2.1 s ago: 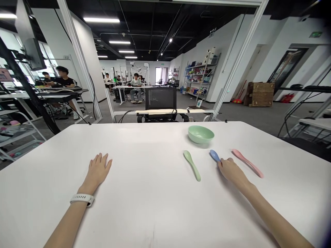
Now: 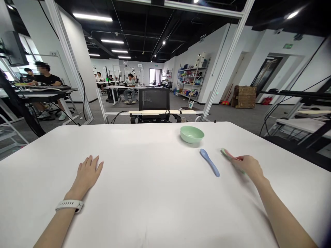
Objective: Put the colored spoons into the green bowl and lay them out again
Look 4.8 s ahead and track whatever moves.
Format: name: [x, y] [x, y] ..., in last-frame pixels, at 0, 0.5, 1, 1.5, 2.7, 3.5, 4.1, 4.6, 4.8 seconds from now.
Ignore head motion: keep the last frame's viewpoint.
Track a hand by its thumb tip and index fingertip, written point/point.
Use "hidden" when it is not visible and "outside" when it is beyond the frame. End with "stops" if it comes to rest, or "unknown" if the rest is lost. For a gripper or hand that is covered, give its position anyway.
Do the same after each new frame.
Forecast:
pink spoon: [233, 158] [234, 155] [184, 157] [179, 161] [181, 161] [182, 160] [183, 163] stops
right hand: [233, 159]/[234, 162] [231, 155]/[233, 156] [180, 152]/[186, 165] [177, 159]/[185, 169] [176, 157]/[188, 169] [177, 158]/[188, 169] [182, 155]/[188, 166] unknown

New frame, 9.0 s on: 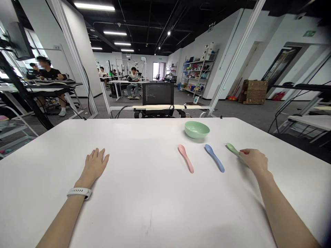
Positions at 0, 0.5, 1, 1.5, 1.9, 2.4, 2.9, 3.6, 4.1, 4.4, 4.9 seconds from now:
blue spoon: [215, 158] [215, 158] [215, 158] [215, 158] [216, 144] [207, 124] [196, 130] [200, 132] [202, 127] [213, 147] [210, 153]
right hand: [242, 152]/[238, 153] [216, 149]/[209, 147] [215, 149]/[209, 148] unknown

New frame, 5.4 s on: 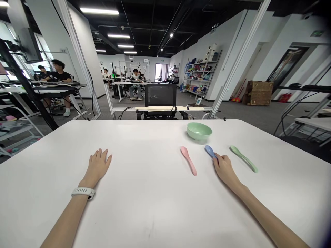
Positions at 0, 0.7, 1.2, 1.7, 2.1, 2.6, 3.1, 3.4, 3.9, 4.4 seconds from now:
blue spoon: [213, 155] [215, 158] [215, 158] [215, 158] [215, 156] [207, 128] [203, 134] [206, 134] stops
right hand: [214, 157]/[211, 154] [216, 153]/[217, 150] [213, 151]/[209, 150] [215, 148]/[215, 148] [214, 155]/[213, 153] [210, 130]/[206, 130] [207, 130]/[203, 130] [221, 140]/[216, 135] [213, 155]/[210, 152] [218, 148]/[214, 145]

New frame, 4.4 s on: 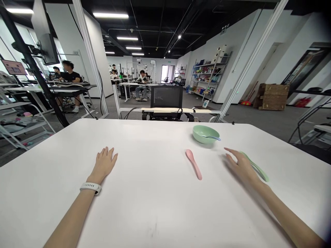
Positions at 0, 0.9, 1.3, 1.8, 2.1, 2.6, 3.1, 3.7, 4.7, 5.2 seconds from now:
blue spoon: [212, 138] [218, 124] [251, 161] [222, 159] [220, 161] [219, 161] [222, 159] [249, 161] stops
green spoon: [256, 167] [248, 162] [245, 161] [226, 164] stops
right hand: [225, 153]/[220, 150] [217, 127]/[217, 126] [242, 160]/[246, 162] [221, 161]/[232, 168] [219, 161]/[229, 168] [219, 162]/[227, 167] [220, 160]/[227, 161] [250, 162]/[251, 165] stops

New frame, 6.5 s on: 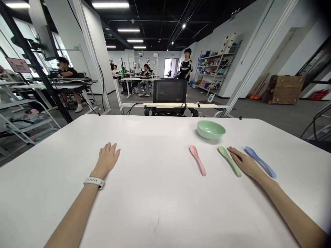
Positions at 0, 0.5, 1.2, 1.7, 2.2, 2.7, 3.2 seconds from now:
blue spoon: [261, 161] [261, 161] [258, 160] [239, 129] [215, 131] [218, 133] [218, 133]
right hand: [230, 153]/[224, 151] [230, 153]/[224, 152] [255, 160]/[258, 164] [237, 130]/[238, 134] [215, 128]/[218, 133] [244, 138]/[239, 135] [235, 152]/[228, 150]

